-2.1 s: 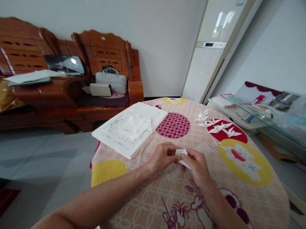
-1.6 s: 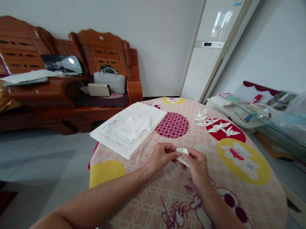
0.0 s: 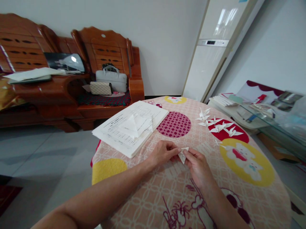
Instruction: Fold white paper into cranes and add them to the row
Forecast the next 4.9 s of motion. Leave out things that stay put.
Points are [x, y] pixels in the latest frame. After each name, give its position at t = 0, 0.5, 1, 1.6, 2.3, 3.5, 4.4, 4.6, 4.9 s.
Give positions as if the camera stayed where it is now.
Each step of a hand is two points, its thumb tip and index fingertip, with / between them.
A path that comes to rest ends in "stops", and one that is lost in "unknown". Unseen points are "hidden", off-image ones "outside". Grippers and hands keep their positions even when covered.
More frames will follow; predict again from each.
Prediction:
small folded white paper: [183, 155] [180, 160] [180, 161] [180, 161] [179, 158] [179, 158] [176, 147] stops
left hand: [181, 148]/[178, 155] [176, 154]/[177, 156] [175, 159]/[173, 163] [176, 156]/[172, 158] [171, 152]/[173, 152] [174, 154]/[172, 156] [171, 143]/[175, 139] stops
right hand: [183, 150]/[179, 150] [181, 158]/[180, 150] [183, 159]/[180, 159] [182, 154]/[185, 164] [183, 153]/[183, 153] [182, 152]/[182, 158] [178, 153]/[176, 147] [179, 152]/[179, 144] [179, 152]/[179, 143]

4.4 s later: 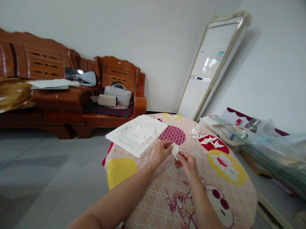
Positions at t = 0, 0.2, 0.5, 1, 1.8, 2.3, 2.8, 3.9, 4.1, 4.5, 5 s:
small folded white paper: [175, 151] [175, 151] [175, 152] [175, 152] [176, 153] [178, 154] [177, 156] [177, 155] [177, 155] [178, 155] [180, 157]
left hand: [172, 148]/[174, 145] [171, 148]/[174, 145] [171, 149]/[174, 146] [172, 150]/[174, 148] [172, 150]/[175, 149] [174, 150]/[176, 152] [175, 150]/[173, 154] [175, 153]/[173, 156] [176, 152]/[175, 153] [177, 152]/[176, 155] [176, 152]/[178, 150]
right hand: [177, 155]/[175, 153] [178, 154]/[177, 150] [178, 155]/[177, 149] [178, 155]/[177, 150] [178, 155]/[178, 150] [180, 155]/[177, 153] [180, 157]/[177, 158] [180, 156]/[178, 155] [180, 158]/[177, 156] [179, 158]/[177, 156] [180, 158]/[178, 159]

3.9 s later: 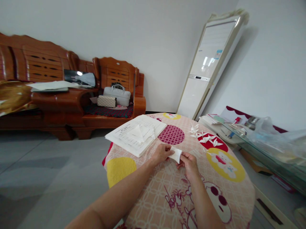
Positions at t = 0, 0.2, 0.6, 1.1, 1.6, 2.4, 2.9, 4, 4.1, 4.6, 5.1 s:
small folded white paper: [175, 154] [175, 153] [176, 154] [178, 156] [178, 158] [179, 157] [179, 158] [180, 161] [180, 161] [179, 160] [178, 159]
left hand: [174, 152]/[172, 154] [174, 150]/[173, 152] [176, 150]/[175, 153] [175, 150]/[177, 149] [176, 154]/[177, 155] [176, 156]/[177, 155] [177, 158]/[177, 157] [174, 167]/[179, 161] [174, 168]/[179, 162] [176, 168]/[178, 163] [176, 159]/[178, 154]
right hand: [179, 155]/[176, 154] [178, 157]/[176, 154] [178, 156]/[176, 154] [178, 156]/[177, 157] [176, 161]/[176, 160] [178, 156]/[178, 159] [174, 160]/[176, 159] [175, 162]/[177, 160] [175, 162]/[177, 160] [174, 159]/[176, 159] [172, 161]/[177, 149]

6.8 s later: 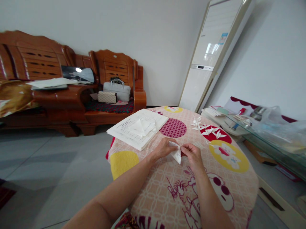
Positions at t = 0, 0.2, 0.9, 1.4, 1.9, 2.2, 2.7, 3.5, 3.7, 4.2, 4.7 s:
small folded white paper: [176, 153] [176, 153] [177, 154] [177, 152] [178, 151] [182, 149] [179, 148] [177, 154] [177, 154] [174, 150] [172, 152]
left hand: [176, 148]/[177, 149] [177, 148]/[174, 151] [177, 148]/[179, 149] [177, 147]/[179, 149] [178, 142]/[178, 149] [179, 148]/[182, 148] [179, 148]/[180, 148] [174, 152]/[171, 151] [173, 152]/[173, 146] [175, 152]/[173, 150] [168, 147]/[171, 147]
right hand: [181, 147]/[181, 149] [181, 148]/[181, 149] [179, 152]/[178, 152] [180, 151]/[180, 152] [181, 150]/[181, 152] [184, 149]/[184, 152] [181, 152]/[179, 149] [181, 156]/[178, 152] [181, 157]/[179, 153] [180, 156]/[175, 156] [176, 158]/[173, 157]

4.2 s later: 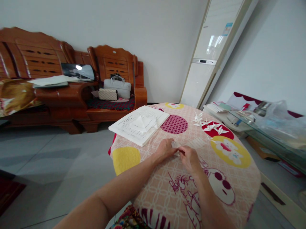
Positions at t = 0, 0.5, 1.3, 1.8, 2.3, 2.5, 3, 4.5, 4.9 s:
small folded white paper: [175, 146] [174, 148] [174, 151] [174, 151] [175, 150] [174, 149] [175, 150] [176, 152] [179, 153]
left hand: [176, 148]/[174, 146] [169, 143]/[172, 143] [170, 147]/[173, 148] [174, 148]/[172, 150] [171, 146]/[172, 148] [171, 145]/[171, 146] [168, 144]/[169, 145] [172, 150]/[178, 152] [174, 151]/[178, 153]
right hand: [181, 152]/[176, 152] [178, 154]/[174, 153] [179, 154]/[175, 151] [180, 153]/[176, 154] [178, 154]/[176, 156] [178, 156]/[176, 157] [181, 162]/[176, 159] [181, 164]/[175, 157] [185, 159]/[184, 152]

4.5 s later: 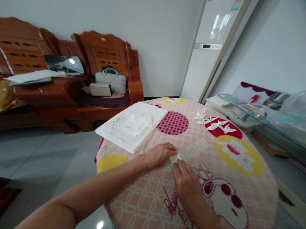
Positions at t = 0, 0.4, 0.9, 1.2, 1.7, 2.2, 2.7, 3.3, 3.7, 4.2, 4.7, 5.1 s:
small folded white paper: [175, 158] [178, 160] [177, 160] [178, 161] [177, 162] [178, 161] [175, 160] [170, 155] stops
left hand: [170, 156]/[177, 158] [172, 157]/[177, 159] [172, 158]/[181, 157] [171, 160]/[180, 158] [172, 161]/[180, 161] [172, 159]/[179, 160] [172, 158]/[179, 160] [163, 149]/[167, 149] [162, 148]/[166, 149] [164, 146]/[160, 150] [166, 150]/[170, 151] [165, 159]/[170, 157]
right hand: [181, 173]/[174, 164] [185, 167]/[184, 159] [186, 168]/[180, 163] [186, 169]/[181, 164] [184, 168]/[179, 160] [185, 168]/[181, 162] [180, 166]/[175, 165] [179, 167]/[171, 159] [178, 168]/[170, 160] [178, 168]/[169, 160] [177, 168]/[169, 162] [177, 168]/[168, 163]

